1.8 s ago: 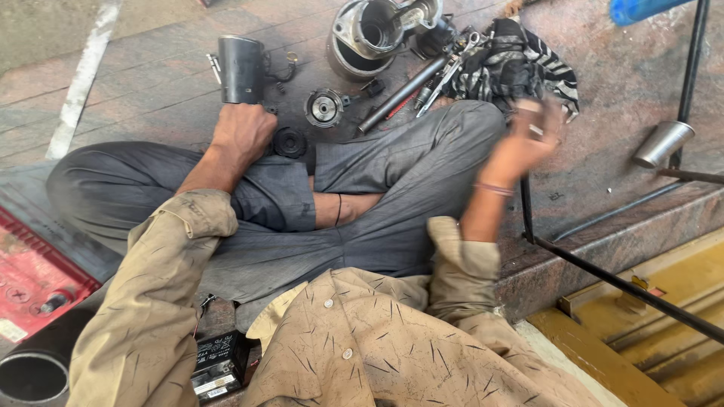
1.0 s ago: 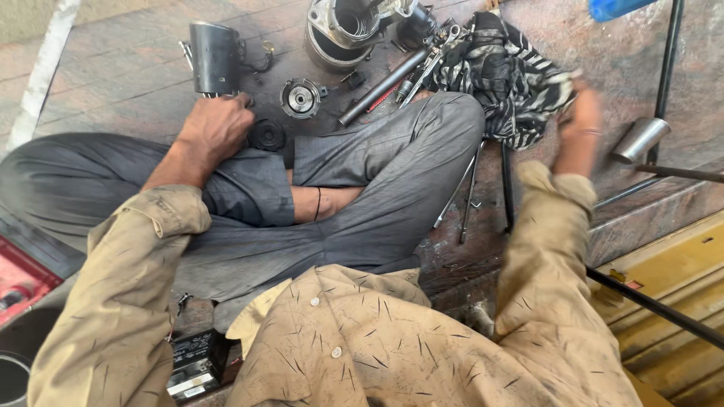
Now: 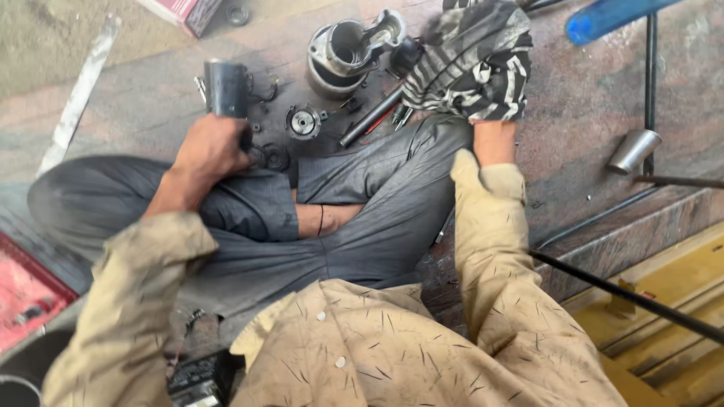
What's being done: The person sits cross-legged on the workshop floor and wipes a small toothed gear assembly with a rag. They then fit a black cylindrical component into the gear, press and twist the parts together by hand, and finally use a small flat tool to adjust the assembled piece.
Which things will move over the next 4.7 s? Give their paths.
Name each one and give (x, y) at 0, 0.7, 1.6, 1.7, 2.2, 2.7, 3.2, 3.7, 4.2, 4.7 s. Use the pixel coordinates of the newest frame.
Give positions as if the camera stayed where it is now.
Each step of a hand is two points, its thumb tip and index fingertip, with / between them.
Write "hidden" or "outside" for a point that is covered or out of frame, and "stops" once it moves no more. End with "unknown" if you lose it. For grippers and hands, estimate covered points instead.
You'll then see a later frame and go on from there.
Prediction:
black-and-white striped rag: (475, 62) (400, 159) (364, 175) (361, 181) (374, 190) (364, 182) (367, 188) (368, 176) hidden hidden
toothed metal ring gear: (244, 138) (384, 136) (323, 153) (322, 159) (322, 157) (321, 155) (333, 168) (326, 165) (319, 158) (331, 155)
left hand: (251, 152)/(248, 132) (328, 119)/(318, 99) (328, 162)/(322, 149) (325, 160)/(324, 155) (347, 171)/(338, 170) (315, 151)/(315, 152) (346, 169)/(336, 165) (336, 164)/(324, 152) (329, 160)/(318, 150) (320, 153)/(318, 140)
right hand: (487, 21)/(482, 29) (396, 108)/(391, 109) (335, 144)/(329, 145) (334, 149)/(328, 150) (355, 155)/(347, 154) (350, 146)/(340, 145) (348, 153)/(337, 152) (350, 159)/(342, 145) unknown

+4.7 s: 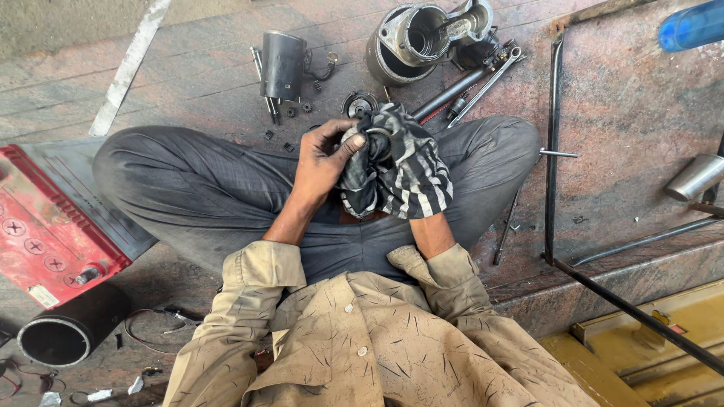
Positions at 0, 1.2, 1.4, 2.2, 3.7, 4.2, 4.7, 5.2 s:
toothed metal ring gear: (376, 144) (357, 145) (362, 141) (355, 153) (366, 145) (350, 143) (351, 144) (377, 160)
left hand: (365, 140)/(364, 126) (355, 138)/(344, 133) (352, 131)/(344, 128) (365, 151)/(353, 141) (357, 141)/(341, 139) (359, 141)/(351, 128) (361, 146)/(356, 131) (361, 162)/(372, 141)

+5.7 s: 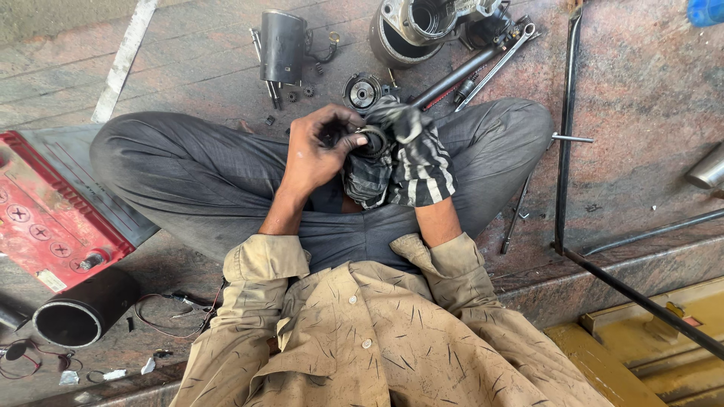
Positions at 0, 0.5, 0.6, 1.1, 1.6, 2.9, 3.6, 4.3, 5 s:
toothed metal ring gear: (370, 140) (359, 130) (362, 130) (368, 135) (358, 122) (375, 138) (331, 127) (334, 131) (337, 134)
left hand: (364, 140)/(357, 124) (364, 132)/(359, 114) (369, 137)/(366, 119) (367, 132)/(365, 120) (348, 116)/(349, 100) (368, 140)/(370, 119) (316, 104)/(347, 104) (318, 92)/(379, 88) (300, 88)/(364, 85)

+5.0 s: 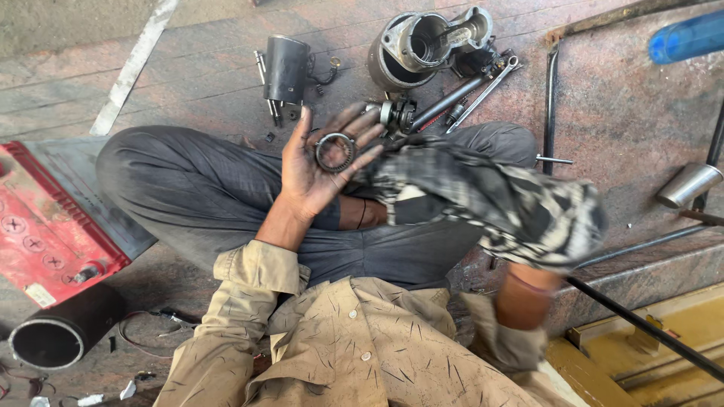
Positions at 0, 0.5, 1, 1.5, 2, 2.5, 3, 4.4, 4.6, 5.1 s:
black-and-white striped rag: (498, 201) (668, 217) (573, 179) stops
toothed metal ring gear: (335, 151) (328, 150) (331, 148) (332, 146) (318, 105) (324, 91) (347, 91) (361, 114) stops
starter drive assembly with round black top: (395, 114) (395, 114) (395, 114) (385, 113) (362, 112) stops
left hand: (301, 107)/(362, 106) (306, 109)/(352, 105) (297, 104)/(355, 104) (310, 108)/(354, 103) (326, 59)/(339, 71) (307, 46)/(330, 66) (336, 79)/(347, 69) (340, 113)/(341, 105) stops
right hand: (547, 211)/(580, 200) (683, 211)/(698, 201) (418, 138)/(443, 99) (373, 127)/(397, 93) (340, 132)/(374, 91) (339, 144)/(366, 95) (344, 142)/(374, 83) (378, 104)/(379, 94) stops

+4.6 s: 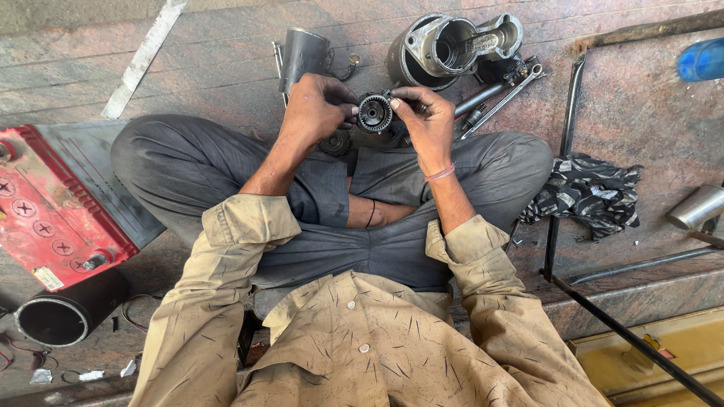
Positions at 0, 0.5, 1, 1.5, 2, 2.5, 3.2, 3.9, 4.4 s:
toothed metal ring gear: (374, 113) (372, 112) (371, 113) (374, 112) (385, 92) (375, 100) (374, 113) stops
left hand: (353, 109)/(354, 100) (352, 106)/(353, 97) (351, 109)/(351, 100) (356, 103)/(356, 95) (366, 99)/(365, 80) (356, 114)/(364, 76) (357, 126)/(361, 94) (368, 133)/(366, 90) (365, 129)/(364, 96)
right hand: (392, 102)/(394, 93) (391, 101)/(392, 91) (387, 97)/(389, 88) (391, 105)/(394, 87) (399, 108)/(407, 92) (388, 114)/(396, 78) (392, 103)/(396, 89) (385, 114)/(392, 86) (381, 132)/(384, 84)

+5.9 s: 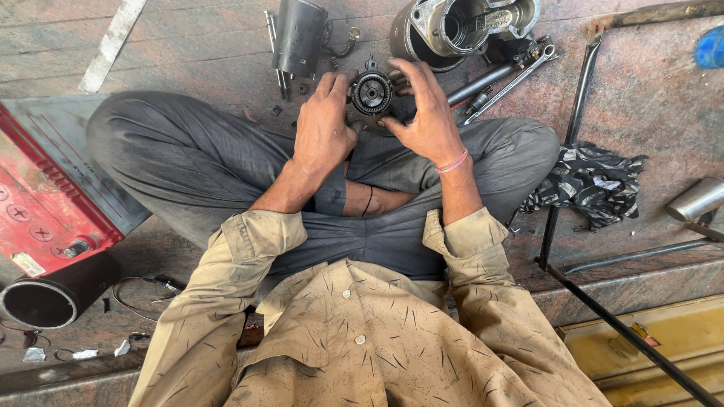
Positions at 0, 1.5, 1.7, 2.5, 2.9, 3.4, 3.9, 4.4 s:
left hand: (356, 125)/(352, 74) (365, 113)/(368, 66) (366, 114)/(367, 66) (372, 113)/(368, 63) (371, 110)/(365, 61) (372, 110)/(349, 70) (377, 111)/(356, 73) (377, 115)/(356, 70)
right hand: (380, 124)/(390, 59) (376, 120)/(385, 63) (378, 118)/(387, 60) (376, 116)/(396, 56) (376, 114)/(397, 55) (375, 111)/(401, 56) (384, 101)/(409, 59) (382, 98)/(405, 61)

